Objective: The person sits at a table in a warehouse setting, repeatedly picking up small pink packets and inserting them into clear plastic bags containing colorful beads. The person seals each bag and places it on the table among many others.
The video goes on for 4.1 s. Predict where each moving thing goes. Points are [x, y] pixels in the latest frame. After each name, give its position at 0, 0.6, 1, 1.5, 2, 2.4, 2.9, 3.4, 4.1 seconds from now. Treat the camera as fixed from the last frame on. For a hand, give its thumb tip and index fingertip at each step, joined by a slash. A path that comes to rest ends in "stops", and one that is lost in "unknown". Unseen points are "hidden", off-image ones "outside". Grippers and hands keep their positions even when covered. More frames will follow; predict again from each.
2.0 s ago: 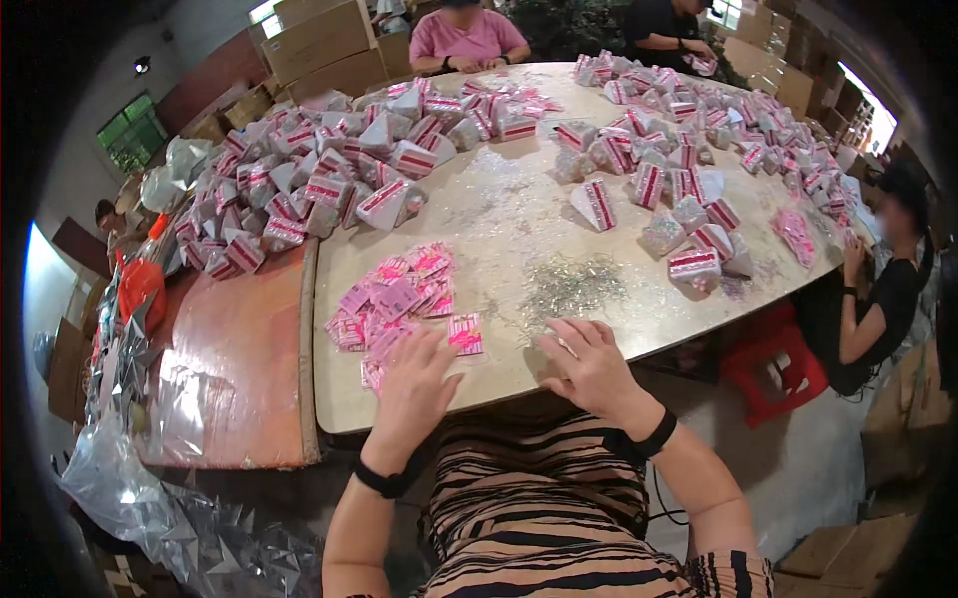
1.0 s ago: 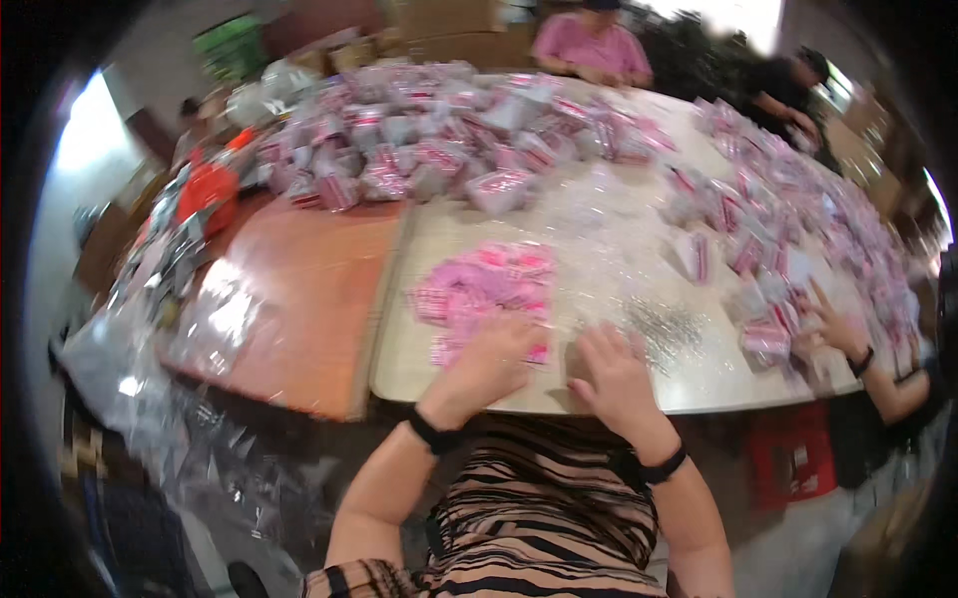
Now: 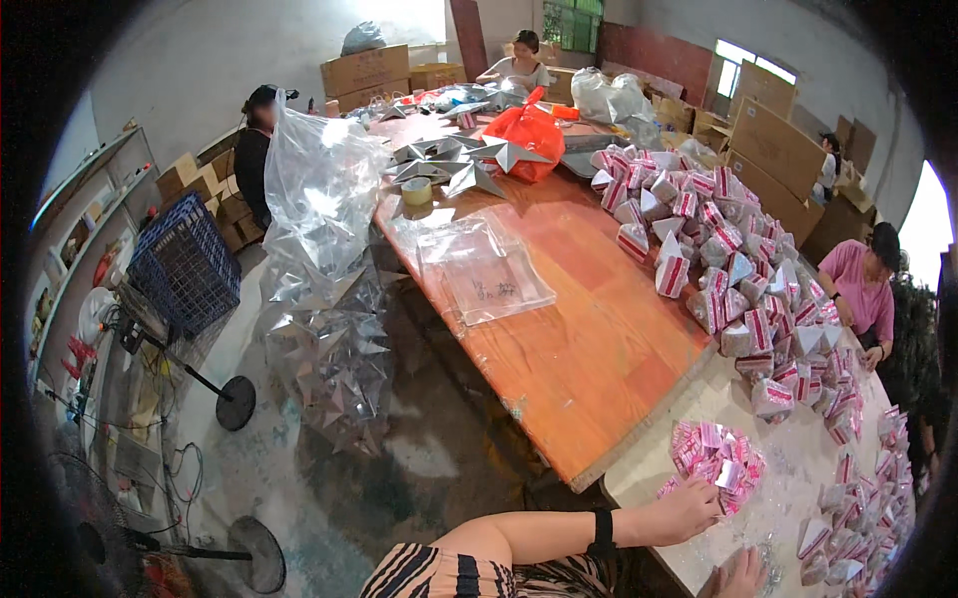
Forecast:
left hand: [709, 523]/[712, 513] [708, 514]/[713, 502] [716, 517]/[721, 507] [741, 515]/[739, 507] [740, 511]/[734, 503] [739, 498]/[736, 492] [741, 481]/[743, 482] [735, 457]/[730, 467] [740, 482]/[743, 479]
right hand: [724, 569]/[744, 549] [747, 565]/[752, 561] [750, 562]/[758, 565] [750, 570]/[754, 573] [753, 579]/[758, 572] [765, 574]/[772, 567] [767, 574]/[769, 572] [747, 509]/[751, 504] [755, 487]/[759, 481]

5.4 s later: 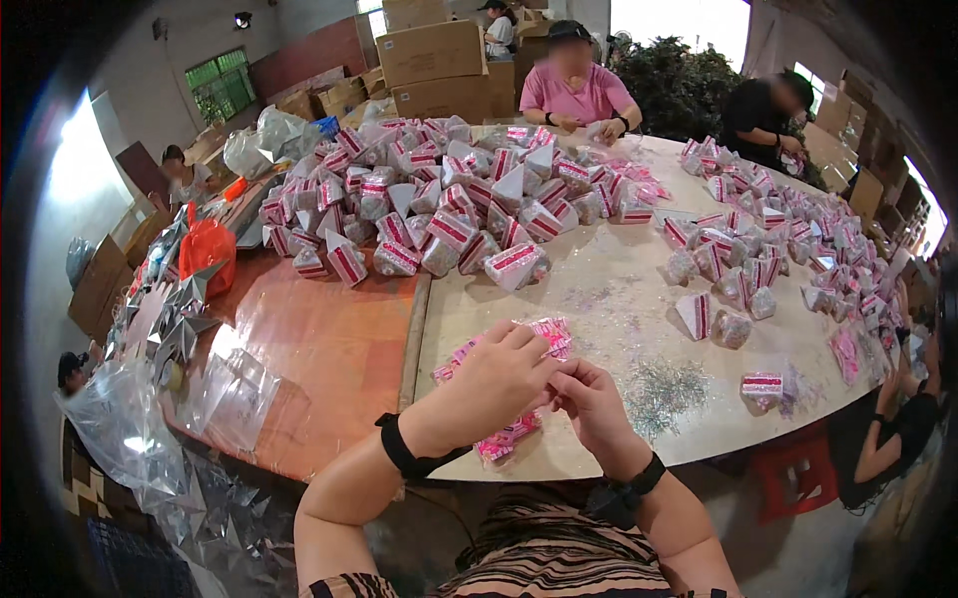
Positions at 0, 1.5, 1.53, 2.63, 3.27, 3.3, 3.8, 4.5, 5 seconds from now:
bagged glittery cone ornament with pink stripe: [513, 266] [515, 264] [516, 264] [482, 338] [483, 339] [483, 339] [483, 348] [557, 367] hidden
small pink tag: [551, 392] [564, 366] [567, 367] [511, 383] [513, 381] [513, 382] [522, 378] [580, 411] hidden
left hand: [541, 395]/[553, 366] [506, 281]/[493, 252] [506, 281]/[492, 252] [456, 326]/[494, 330] [453, 326]/[491, 331] [453, 326]/[491, 332] [454, 329]/[490, 331] [468, 349]/[491, 348] [505, 400]/[503, 389]
right hand: [553, 375]/[549, 375] [566, 373]/[568, 365] [569, 373]/[570, 364] [523, 372]/[522, 364] [522, 378]/[527, 371] [522, 379]/[529, 372] [523, 386]/[526, 385] [587, 384]/[587, 384] [706, 405]/[708, 395]

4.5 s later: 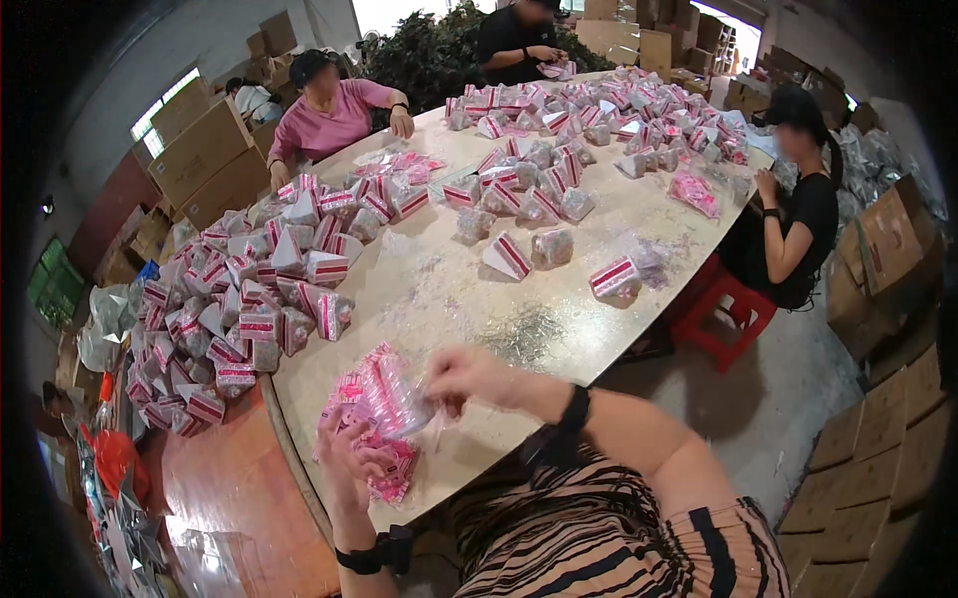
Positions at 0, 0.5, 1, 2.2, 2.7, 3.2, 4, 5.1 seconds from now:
left hand: [316, 426]/[341, 409] [376, 447]/[369, 438] [377, 457]/[371, 450] [507, 467]/[497, 433] [499, 467]/[492, 432] [500, 466]/[499, 433] [399, 482]/[381, 467] [382, 468]/[374, 465]
right hand: [426, 393]/[429, 392] [562, 333]/[558, 324] [516, 459]/[495, 423] [523, 446]/[508, 404] [522, 446]/[506, 410] [526, 427]/[511, 393] [522, 454]/[511, 449] [390, 446]/[390, 442]

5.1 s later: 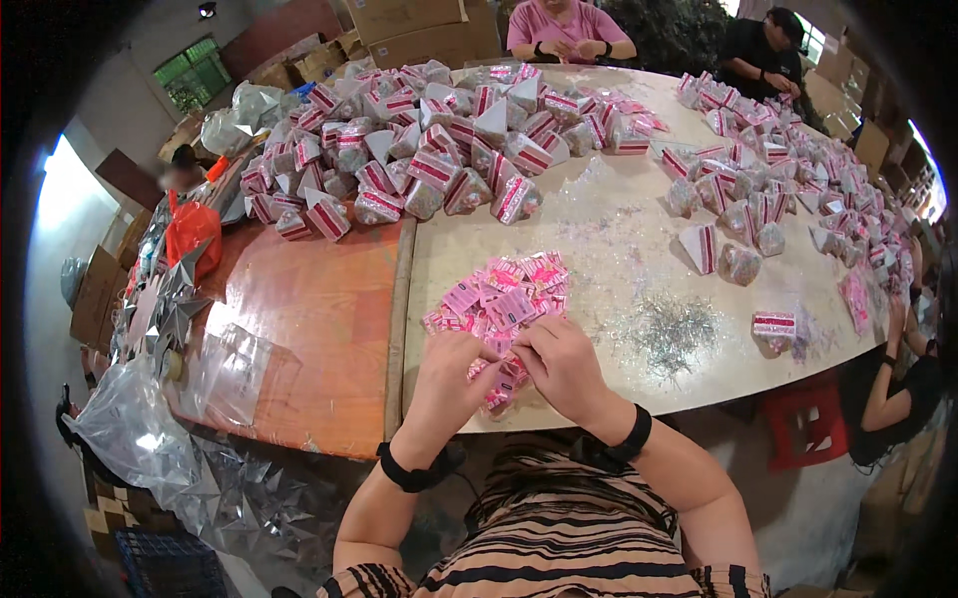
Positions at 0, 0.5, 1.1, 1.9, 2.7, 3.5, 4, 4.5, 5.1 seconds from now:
bagged glittery cone ornament with pink stripe: [515, 199] [515, 199] [515, 199] [515, 199] [515, 199] [514, 199] [527, 190] [540, 214] [562, 208]
small pink tag: [501, 360] [501, 359] [520, 347] [528, 345] [549, 327] hidden hidden hidden hidden
left hand: [496, 367]/[491, 359] [495, 359]/[490, 350] [513, 339]/[510, 339] [527, 349]/[527, 330] [546, 321]/[538, 322] [517, 200]/[501, 174] [514, 172]/[498, 160] [535, 207]/[507, 175] [574, 223]/[544, 173]
right hand: [520, 351]/[522, 347] [520, 360]/[519, 346] [528, 335]/[529, 329] [529, 342]/[531, 349] [562, 338]/[567, 329] [602, 305]/[607, 293] [583, 249]/[585, 240] [595, 236]/[596, 228] [607, 243]/[610, 238]

